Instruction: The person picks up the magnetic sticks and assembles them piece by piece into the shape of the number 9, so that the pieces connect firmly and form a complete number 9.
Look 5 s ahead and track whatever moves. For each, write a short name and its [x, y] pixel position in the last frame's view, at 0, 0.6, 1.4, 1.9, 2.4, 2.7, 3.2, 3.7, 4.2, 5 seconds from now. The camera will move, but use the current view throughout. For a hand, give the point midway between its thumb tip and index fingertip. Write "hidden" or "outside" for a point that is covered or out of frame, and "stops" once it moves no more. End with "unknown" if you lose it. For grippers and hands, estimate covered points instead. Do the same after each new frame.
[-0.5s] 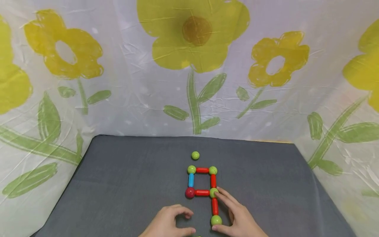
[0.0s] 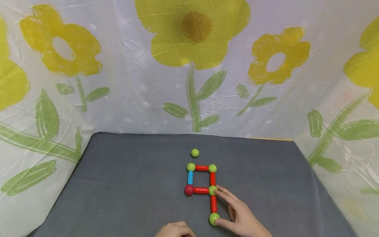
green magnetic ball: [195, 153] [195, 153] [195, 153] [195, 153] [195, 153] [195, 153] [195, 153] [195, 154] [189, 153] [179, 202]
left hand: outside [193, 224] [195, 220] [194, 219] [188, 191] [178, 157] [190, 150] [194, 153] [187, 153] [178, 201]

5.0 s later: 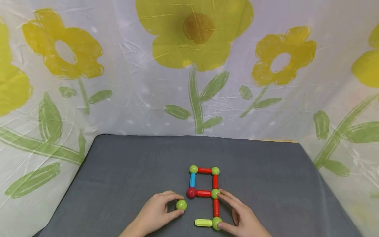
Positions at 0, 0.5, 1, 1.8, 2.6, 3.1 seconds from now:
green magnetic ball: [181, 205] [187, 220] stops
left hand: [181, 204] [187, 220] stops

